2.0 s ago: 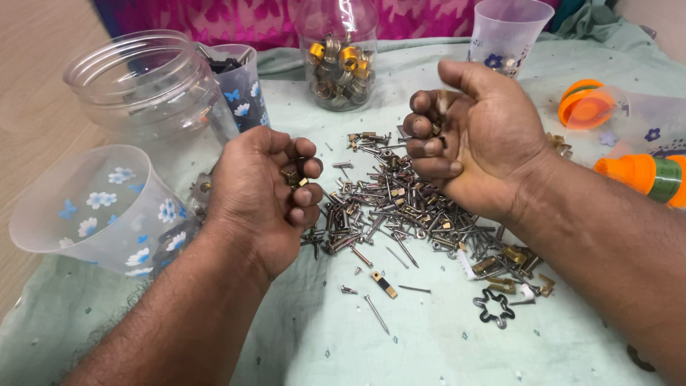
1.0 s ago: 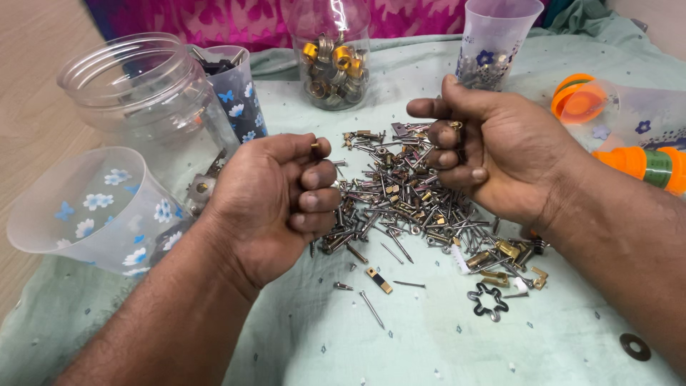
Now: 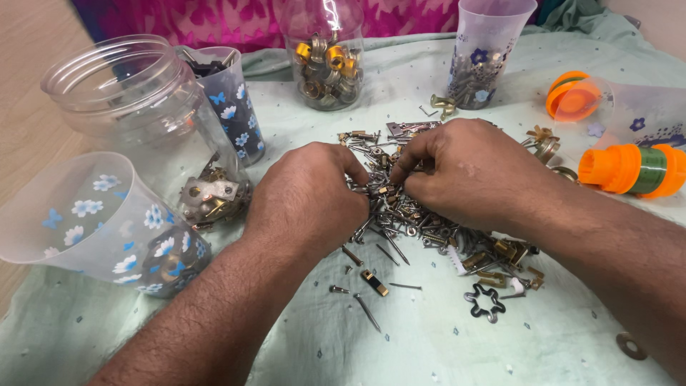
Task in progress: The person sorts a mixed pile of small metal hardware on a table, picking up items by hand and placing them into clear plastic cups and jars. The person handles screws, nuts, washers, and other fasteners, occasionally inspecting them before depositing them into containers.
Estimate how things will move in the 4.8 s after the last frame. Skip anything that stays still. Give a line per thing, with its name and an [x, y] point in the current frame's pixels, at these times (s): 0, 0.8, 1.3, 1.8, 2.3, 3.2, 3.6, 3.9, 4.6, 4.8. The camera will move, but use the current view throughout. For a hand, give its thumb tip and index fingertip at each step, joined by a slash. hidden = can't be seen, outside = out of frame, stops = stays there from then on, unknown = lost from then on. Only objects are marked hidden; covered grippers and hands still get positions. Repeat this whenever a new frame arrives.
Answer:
handful of small nuts and brass bits: hidden hidden hidden hidden [295, 169] hidden hidden hidden hidden [349, 158]
handful of brass terminal pieces: hidden [455, 140] hidden hidden hidden [496, 133] hidden hidden hidden hidden
left hand: [351, 208]/[361, 192] [360, 156]/[358, 168] [324, 123]/[327, 151] [355, 147]/[362, 174] [296, 95]/[300, 146] [369, 128]/[372, 178] [371, 129]/[374, 178] [378, 136]/[376, 172] [392, 139]/[395, 152] [343, 115]/[367, 130]
right hand: [409, 184]/[399, 178] [456, 99]/[435, 130] [387, 142]/[382, 158] [389, 144]/[390, 155] [399, 216]/[391, 200] [475, 57]/[477, 105] [421, 190]/[413, 179] [438, 127]/[444, 144] [426, 170]/[432, 163] [424, 175]/[430, 167]

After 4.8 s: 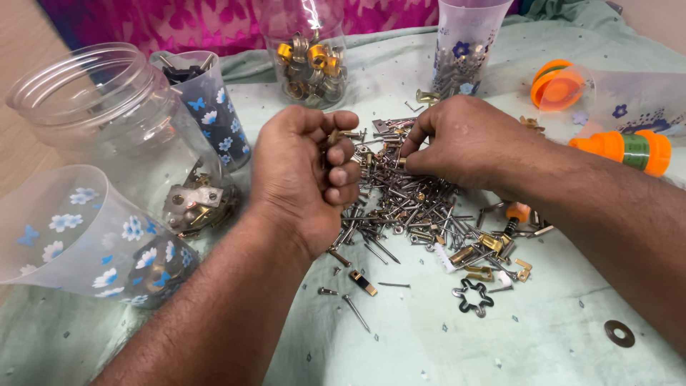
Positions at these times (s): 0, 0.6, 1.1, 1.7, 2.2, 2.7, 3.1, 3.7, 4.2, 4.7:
handful of small nuts and brass bits: [327, 155] [313, 155] [301, 156] hidden hidden hidden hidden hidden hidden [312, 151]
handful of brass terminal pieces: hidden hidden hidden [470, 129] [456, 124] hidden hidden hidden hidden hidden
left hand: [318, 113]/[344, 126] [339, 106]/[358, 138] [279, 101]/[301, 134] [378, 168]/[368, 155] [350, 174]/[348, 160] [370, 177]/[359, 170] [373, 180]/[370, 168] [389, 176]/[373, 174] [372, 139]/[364, 152] [297, 100]/[320, 125]
right hand: [406, 168]/[413, 160] [366, 131]/[364, 127] [376, 151]/[385, 149] [435, 72]/[435, 98] [434, 88]/[413, 97] [393, 110]/[389, 126] [379, 162]/[374, 150] [408, 132]/[416, 129] [396, 126]/[396, 130] [378, 166]/[384, 158]

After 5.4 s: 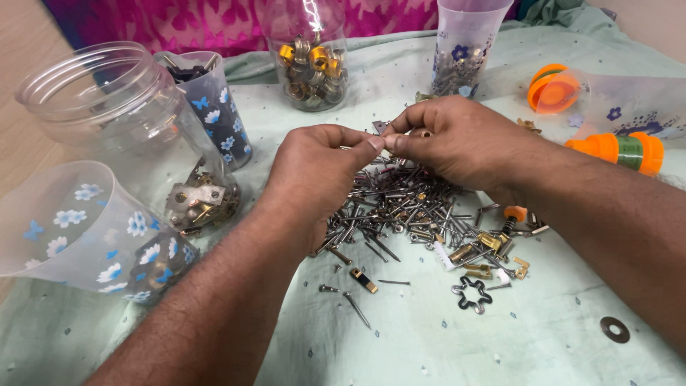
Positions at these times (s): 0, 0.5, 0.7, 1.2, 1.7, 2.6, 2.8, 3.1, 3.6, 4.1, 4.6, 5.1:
handful of small nuts and brass bits: [327, 151] [333, 151] [353, 159] hidden hidden hidden hidden [291, 118] hidden hidden hidden hidden
handful of brass terminal pieces: hidden hidden hidden hidden hidden hidden [475, 135] [473, 99] [468, 115] [463, 129] hidden hidden
left hand: [385, 137]/[378, 143] [317, 107]/[351, 125] [327, 106]/[361, 132] [294, 81]/[317, 117] [355, 160]/[352, 156] [340, 144]/[345, 134] [340, 117]/[337, 117] [275, 85]/[298, 93] [341, 146]/[326, 149] [296, 98]/[302, 104] [328, 113]/[317, 127] [340, 141]/[333, 139]
right hand: [383, 142]/[380, 147] [388, 114]/[374, 103] [374, 122]/[355, 100] [417, 127]/[418, 105] [405, 159]/[401, 152] [403, 172]/[406, 166] [414, 94]/[436, 110] [472, 48]/[462, 80] [415, 89]/[403, 101] [423, 66]/[408, 96] [407, 140]/[402, 122] [409, 139]/[411, 132]

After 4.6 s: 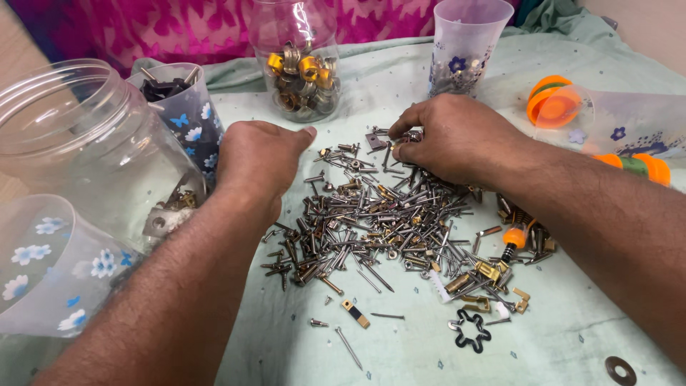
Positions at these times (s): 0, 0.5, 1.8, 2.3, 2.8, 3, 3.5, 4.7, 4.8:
handful of small nuts and brass bits: hidden hidden [275, 144] [278, 144] [292, 187] [295, 179] hidden hidden hidden
handful of brass terminal pieces: hidden hidden hidden hidden hidden [413, 148] [386, 175] hidden hidden
left hand: [315, 128]/[303, 141] [328, 157]/[321, 154] [253, 78]/[277, 114] [261, 92]/[282, 130] [270, 130]/[305, 140] [263, 138]/[295, 134] [205, 89]/[282, 116] [266, 181]/[284, 178] [257, 192]/[276, 187]
right hand: [398, 155]/[393, 135] [400, 154]/[402, 145] [383, 146]/[381, 141] [388, 162]/[397, 156] [382, 113]/[400, 134] [397, 98]/[394, 115] [394, 134]/[376, 148] [283, 171]/[297, 199] [265, 183]/[277, 205]

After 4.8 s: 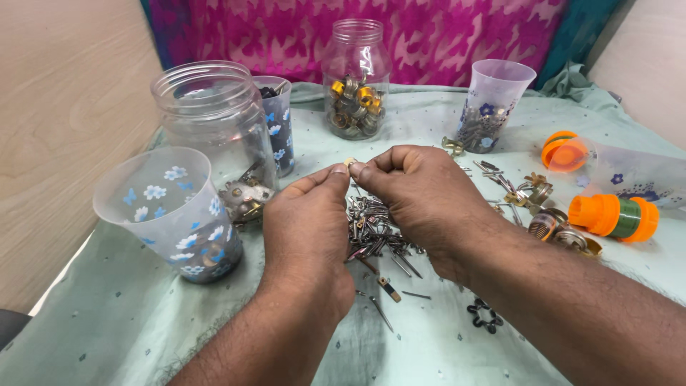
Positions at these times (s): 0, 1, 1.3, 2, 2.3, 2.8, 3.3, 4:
large clear plastic jar: [218, 142] [218, 142] [218, 142] [218, 142] [218, 142] [302, 97] [354, 124] [360, 119]
handful of brass terminal pieces: hidden [395, 191] [402, 187] [417, 180] [409, 182] [420, 169] [470, 105] hidden
left hand: [339, 169]/[349, 170] [284, 106]/[357, 97] [397, 44]/[443, 56] [399, 145]/[414, 109] [316, 130]/[285, 61] [330, 138]/[289, 33] [379, 158]/[336, 37] [404, 145]/[341, 10]
right hand: [349, 162]/[349, 183] [419, 160]/[390, 155] [419, 148]/[382, 139] [434, 142]/[416, 157] [418, 142]/[407, 160] [438, 131]/[423, 146] [520, 66]/[484, 75] [363, 39]/[349, 40]

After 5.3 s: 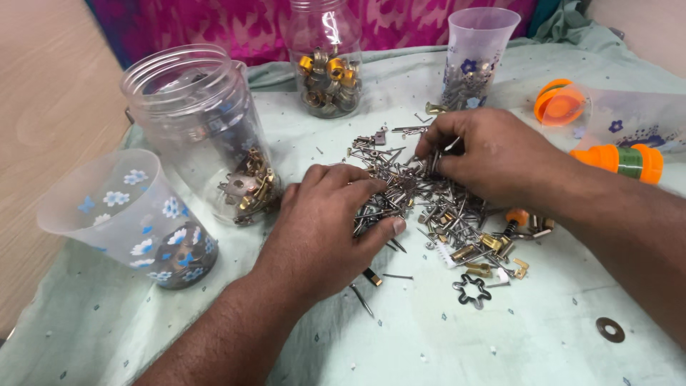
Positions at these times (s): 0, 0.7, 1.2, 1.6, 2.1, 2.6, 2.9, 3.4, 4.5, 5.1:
left hand: [398, 225]/[382, 183] [381, 210]/[372, 195] [355, 201]/[372, 183] [382, 196]/[383, 181] [379, 196]/[379, 186] [375, 187]/[377, 173] [371, 186]/[377, 175] [376, 189]/[375, 176] [386, 143]/[386, 140] [354, 133]/[343, 148]
right hand: [437, 170]/[428, 160] [412, 171]/[402, 163] [427, 187]/[415, 171] [421, 185]/[416, 172] [415, 186]/[422, 172] [416, 187]/[411, 174] [414, 173]/[414, 159] [416, 163]/[406, 146] [416, 158]/[408, 143] [408, 176]/[410, 170]

